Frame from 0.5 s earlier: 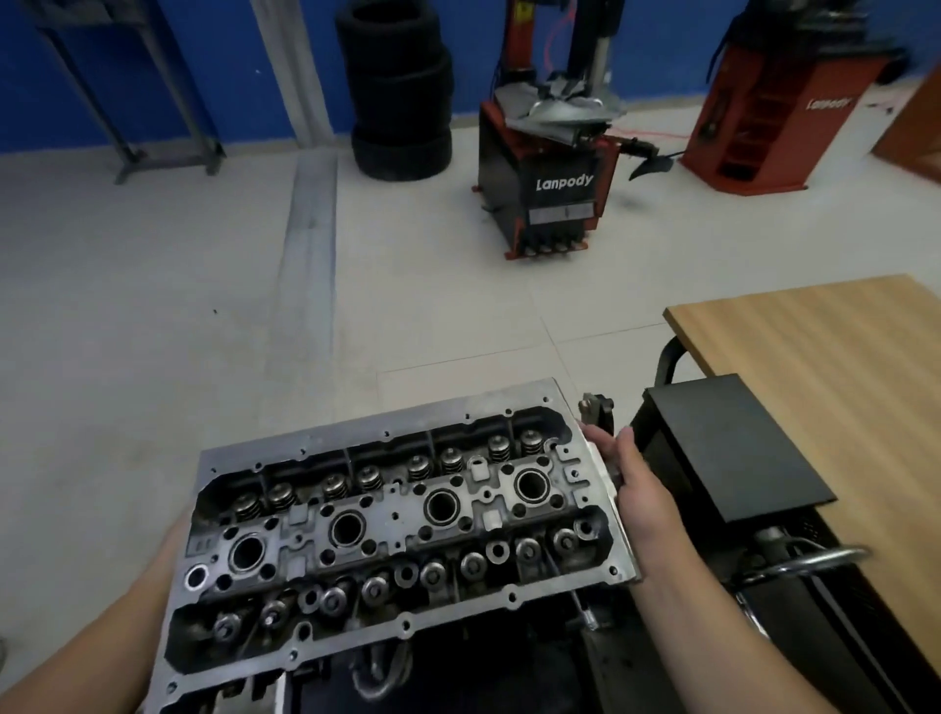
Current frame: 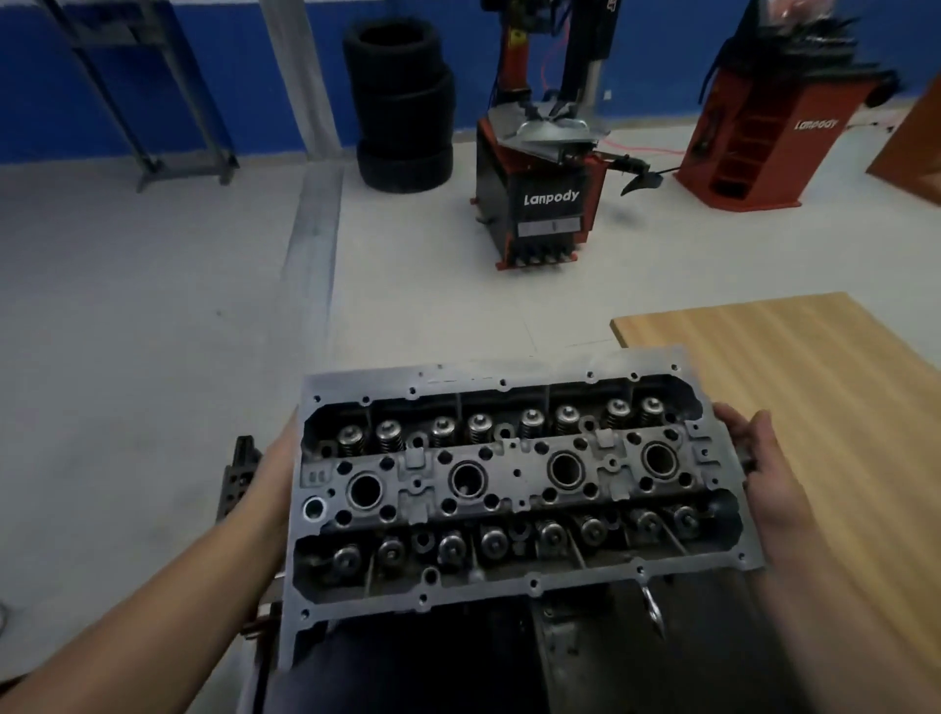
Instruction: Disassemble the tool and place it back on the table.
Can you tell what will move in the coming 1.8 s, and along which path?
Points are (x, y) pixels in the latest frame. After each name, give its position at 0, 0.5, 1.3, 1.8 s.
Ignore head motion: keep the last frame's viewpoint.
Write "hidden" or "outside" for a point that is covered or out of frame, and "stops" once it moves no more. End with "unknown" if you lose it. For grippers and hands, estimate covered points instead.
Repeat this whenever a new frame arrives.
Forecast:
aluminum engine cylinder head: (543, 481) (784, 466) (909, 484) (879, 484)

